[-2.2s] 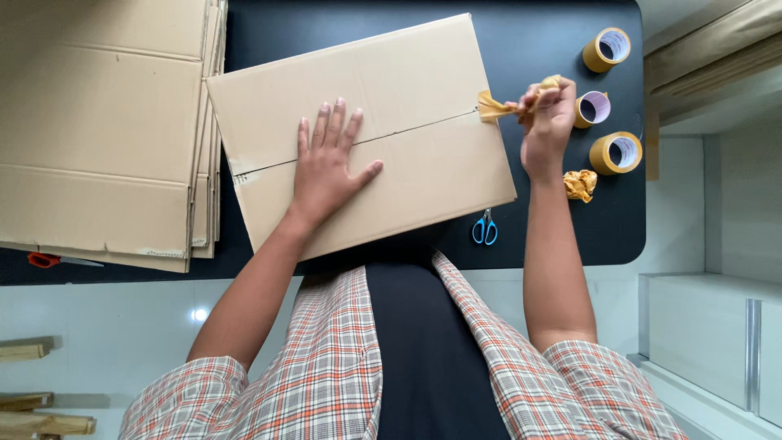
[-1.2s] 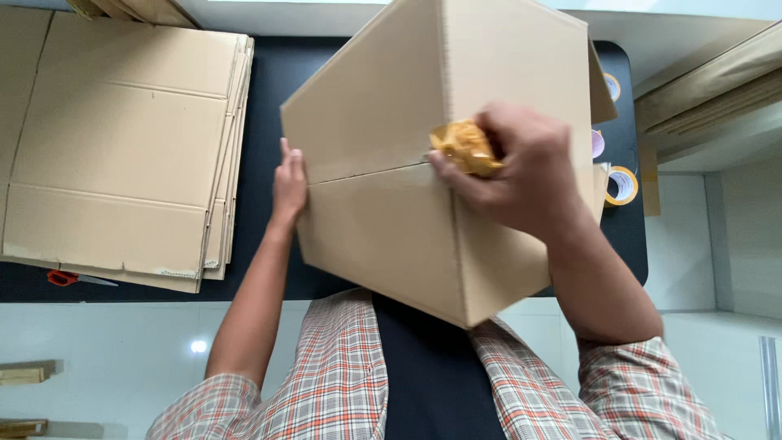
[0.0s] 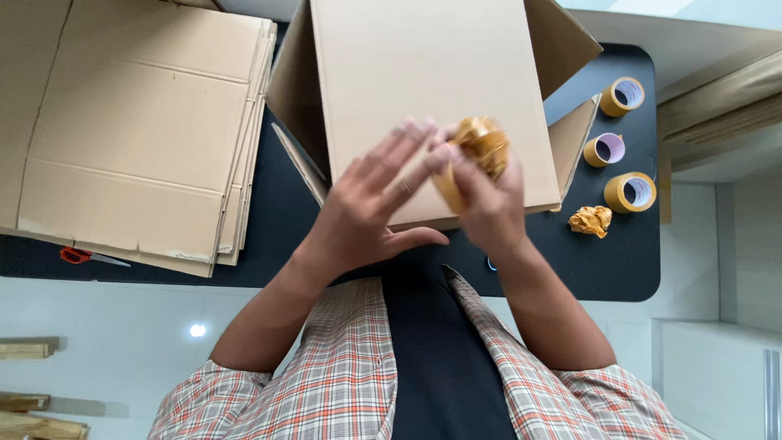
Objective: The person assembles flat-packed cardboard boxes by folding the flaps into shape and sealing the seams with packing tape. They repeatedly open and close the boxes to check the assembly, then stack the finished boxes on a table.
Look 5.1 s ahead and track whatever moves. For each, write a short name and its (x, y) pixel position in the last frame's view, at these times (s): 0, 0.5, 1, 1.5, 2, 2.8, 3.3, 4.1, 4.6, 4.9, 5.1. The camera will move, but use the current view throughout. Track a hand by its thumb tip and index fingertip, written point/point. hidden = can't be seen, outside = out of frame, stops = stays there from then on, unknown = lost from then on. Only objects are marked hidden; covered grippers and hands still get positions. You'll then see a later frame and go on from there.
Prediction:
plain cardboard box: (434, 110) (434, 110) (434, 110) (434, 110) (338, 108) (340, 121) (409, 130) (378, 152) (430, 143) stops
crumpled strip of brown packing tape: (477, 152) (475, 262) (540, 257) (549, 195) (536, 197) stops
left hand: (450, 241)/(441, 154) (487, 297)/(491, 242) (478, 278)/(507, 253) (395, 255)/(409, 246) (270, 182)/(268, 150) (179, 154)/(193, 149) (267, 142)/(297, 130) (369, 242)/(356, 253) (369, 264)/(364, 279) (382, 295)/(367, 271) (371, 214)/(394, 219)
right hand: (450, 151)/(440, 144) (471, 298)/(432, 248) (482, 274)/(468, 256) (529, 208)/(529, 198) (473, 164)/(467, 175) (471, 176)/(453, 178) (494, 151)/(523, 147) (493, 92)/(462, 79) (530, 17)/outside (496, 60)/(540, 18) (444, 120)/(443, 100)

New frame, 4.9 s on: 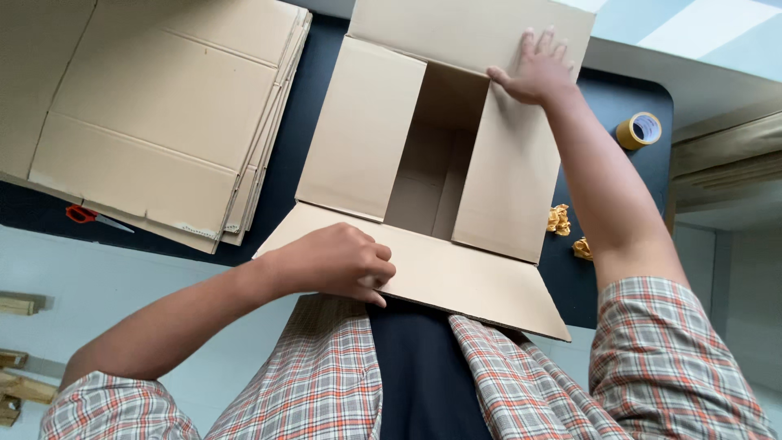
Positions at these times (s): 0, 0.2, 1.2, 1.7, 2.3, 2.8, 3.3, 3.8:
plain cardboard box: (430, 159) (436, 154) (443, 128) (436, 142) (426, 140) (408, 108) (443, 93) (470, 83)
left hand: (383, 307)/(367, 282) (370, 226)/(393, 230) (358, 175)/(331, 166) (228, 146)/(230, 120) (218, 124)/(198, 159) (225, 33)/(191, 94) (299, 141)/(311, 138) (316, 109)/(317, 136)
right hand: (488, 70)/(530, 29) (439, 130)/(438, 110) (560, 112)/(575, 128) (660, 144)/(651, 138) (647, 126)/(666, 104) (533, 178)/(555, 168) (597, 142)/(620, 104) (644, 102)/(622, 110)

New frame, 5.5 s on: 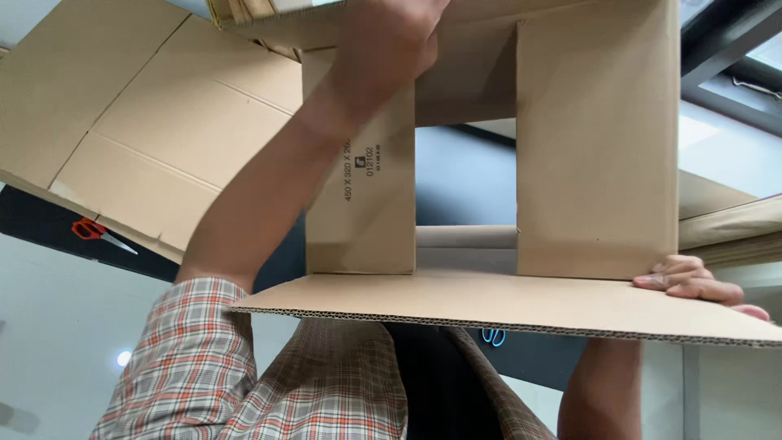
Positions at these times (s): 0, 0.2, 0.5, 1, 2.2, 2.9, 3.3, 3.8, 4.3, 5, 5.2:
plain cardboard box: (483, 177) (456, 170) (437, 170) (431, 169) (419, 187) (415, 189) (416, 194) (447, 247) (444, 236) (408, 172) (387, 183)
left hand: (422, 15)/(429, 13) (423, 12)/(432, 13) (446, 25)/(481, 13) (437, 53)/(486, 36) (147, 86)/(191, 128) (259, 310)/(240, 251) (286, 298)/(262, 271) (281, 373)/(216, 280) (252, 370)/(226, 359) (259, 282)/(235, 254) (240, 270)/(214, 270)
right hand: (757, 319)/(671, 290) (698, 270)/(651, 280) (630, 263)/(617, 274) (473, 231)/(444, 209) (709, 203)/(669, 198) (725, 132)/(696, 106) (724, 97)/(681, 82) outside/(712, 172) (695, 202)/(673, 230) (632, 134)/(606, 132) (629, 171)/(606, 155)

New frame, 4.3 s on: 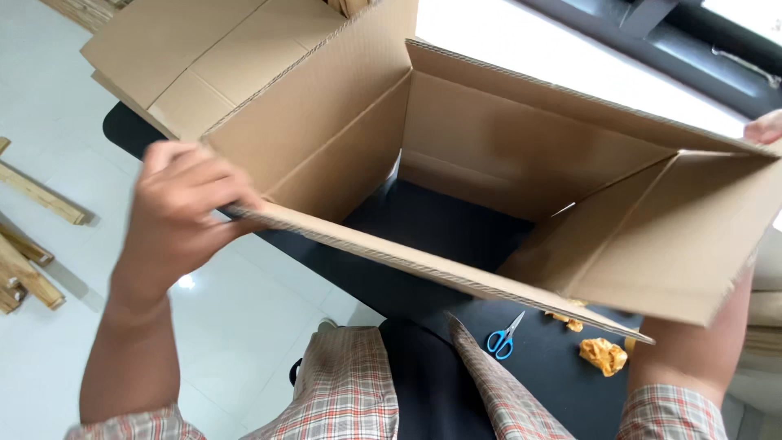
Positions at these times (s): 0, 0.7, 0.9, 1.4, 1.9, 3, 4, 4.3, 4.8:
plain cardboard box: (470, 183) (436, 116) (415, 119) (347, 111) (286, 61) outside (351, 96) stops
left hand: (282, 216)/(258, 207) (288, 195)/(266, 166) (271, 177)/(247, 176) (174, 203)/(144, 198) (127, 149)/(117, 145) outside (385, 279)/(389, 281) (385, 268)/(391, 271) (464, 328)/(460, 317)
right hand: (751, 138)/(722, 175) (682, 61)/(652, 65) (677, 95)/(651, 85) (609, 30)/(603, 80) (506, 101)/(535, 50) (371, 40)/(403, 5) outside outside outside

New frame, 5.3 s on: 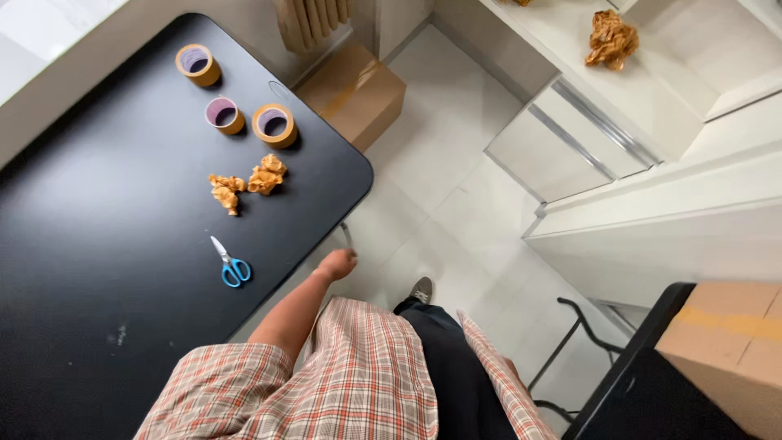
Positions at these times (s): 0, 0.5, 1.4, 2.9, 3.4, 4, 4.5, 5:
cardboard box sealed with brown tape: (351, 98) (351, 98) (351, 98) (396, 32) (324, 175) (79, 211) (98, 234) (76, 193)
left hand: (360, 258)/(359, 255) (372, 313)/(368, 316) (347, 181)/(350, 185) (288, 152)/(284, 131) (272, 350)/(277, 324) (26, 372)/outside (7, 349)/(12, 344) outside
right hand: (486, 318)/(488, 318) (515, 249)/(517, 252) (439, 119)/(441, 128) outside/(502, 9) (407, 59)/(401, 73) (192, 107)/(138, 52) (175, 170)/(164, 128) (185, 129)/(192, 95)

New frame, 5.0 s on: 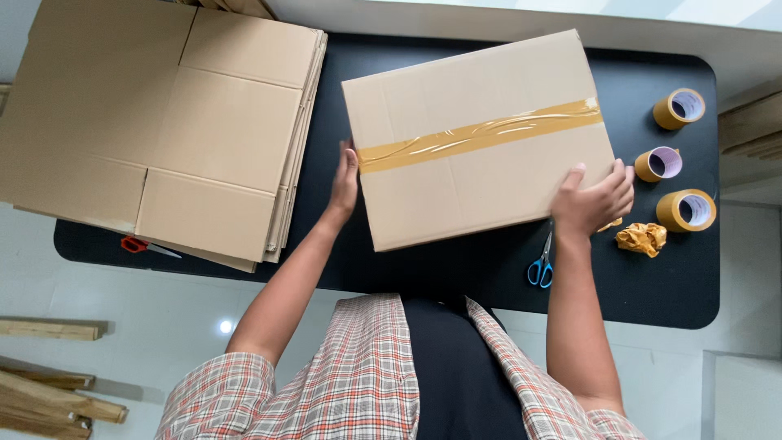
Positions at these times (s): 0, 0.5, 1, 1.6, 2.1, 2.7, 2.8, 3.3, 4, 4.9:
cardboard box sealed with brown tape: (477, 141) (449, 111) (426, 107) (472, 94) (474, 94) (472, 100) (473, 100) (475, 100) (477, 104) (476, 107)
left hand: (351, 146)/(355, 139) outside (481, 96)/(486, 23) (428, 117)/(440, 102) (409, 62)/(451, 20) (436, 55)/(465, 23) (446, 58)/(471, 14) (458, 71)/(485, 16) (483, 148)/(491, 142) (459, 163)/(478, 153)
right hand: (572, 170)/(610, 160) (522, 177)/(547, 183) (510, 197)/(517, 195) (540, 98)/(544, 102) (473, 77)/(466, 83) (494, 75)/(483, 80) (506, 73)/(493, 80) (515, 117)/(514, 110) (516, 140)/(515, 118) (501, 143)/(525, 126)

